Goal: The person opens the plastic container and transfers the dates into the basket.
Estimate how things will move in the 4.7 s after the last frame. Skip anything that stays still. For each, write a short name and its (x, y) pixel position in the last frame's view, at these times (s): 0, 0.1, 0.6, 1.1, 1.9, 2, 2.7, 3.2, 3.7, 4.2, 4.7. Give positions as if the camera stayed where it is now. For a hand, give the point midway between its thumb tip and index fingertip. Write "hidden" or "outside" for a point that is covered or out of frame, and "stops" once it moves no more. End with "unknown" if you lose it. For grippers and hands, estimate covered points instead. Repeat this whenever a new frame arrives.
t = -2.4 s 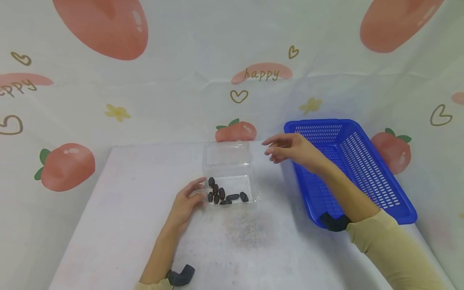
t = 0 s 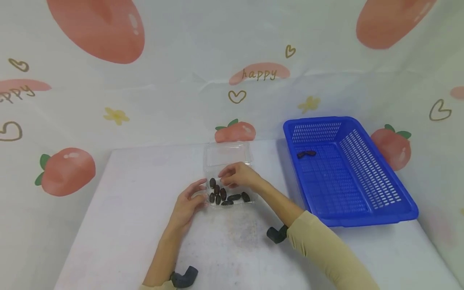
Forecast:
dark oval date: (223, 194) (223, 194) (223, 194) (224, 193) (223, 192) (222, 189) (222, 175) (242, 155) (270, 137) (296, 129) (313, 134)
right hand: (218, 181) (219, 182) (221, 191) (220, 196) (221, 189) (221, 188) (224, 172) (244, 153) (273, 135) (300, 127) (318, 132)

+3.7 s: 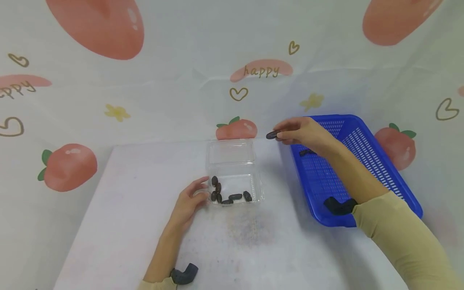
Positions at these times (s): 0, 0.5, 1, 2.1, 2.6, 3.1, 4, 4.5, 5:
dark oval date: (272, 135) (298, 127) (315, 133) (326, 148) stops
right hand: (275, 133) (302, 125) (321, 131) (331, 147) (326, 150) (330, 142) (306, 130) (284, 140) (260, 155)

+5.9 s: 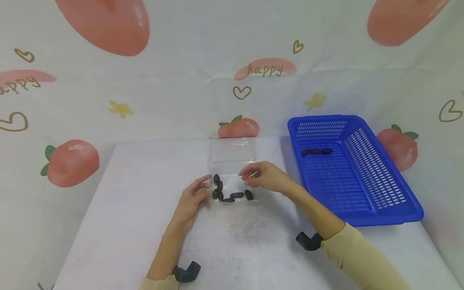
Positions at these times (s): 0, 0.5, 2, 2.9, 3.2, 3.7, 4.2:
dark slender date: (237, 195) (237, 195) (228, 189) (224, 176) (232, 171) (251, 161) (277, 149)
right hand: (241, 180) (235, 186) (228, 193) (223, 178) (231, 172) (250, 162) (276, 149)

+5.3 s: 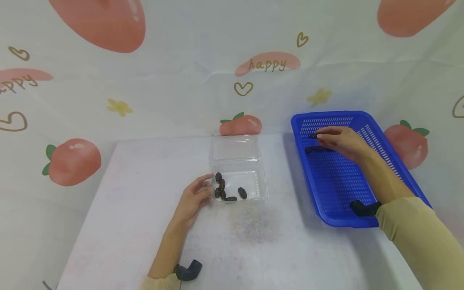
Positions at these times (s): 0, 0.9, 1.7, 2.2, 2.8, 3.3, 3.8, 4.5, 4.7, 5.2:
dark slender date: (314, 136) (313, 151) (312, 156) stops
right hand: (318, 134) (316, 149) (316, 155) (318, 150) (312, 135) (296, 135) (279, 149) (248, 173) (243, 177) (235, 181)

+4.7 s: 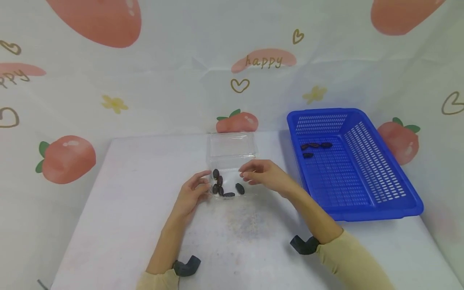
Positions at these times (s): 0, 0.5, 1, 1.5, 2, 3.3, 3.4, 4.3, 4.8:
dark plump date: (240, 188) (240, 188) (235, 188) (232, 190) (232, 190) (247, 169) (252, 166) (292, 142) (311, 138)
right hand: (240, 174) (231, 178) (230, 185) (230, 192) (229, 190) (248, 167) (252, 164) (295, 141) (314, 135)

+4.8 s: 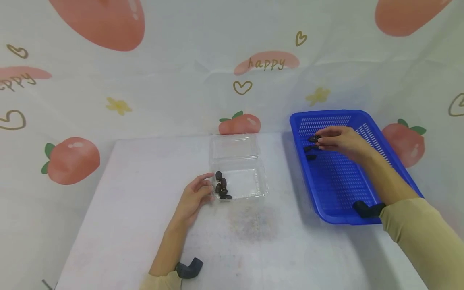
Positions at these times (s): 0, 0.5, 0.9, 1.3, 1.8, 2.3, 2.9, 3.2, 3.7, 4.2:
dark plump date: (314, 139) (322, 142) (323, 150) (322, 156) stops
right hand: (317, 137) (326, 141) (326, 147) (326, 154) (326, 155) (329, 149) (311, 133) (299, 133) (272, 145) (246, 158)

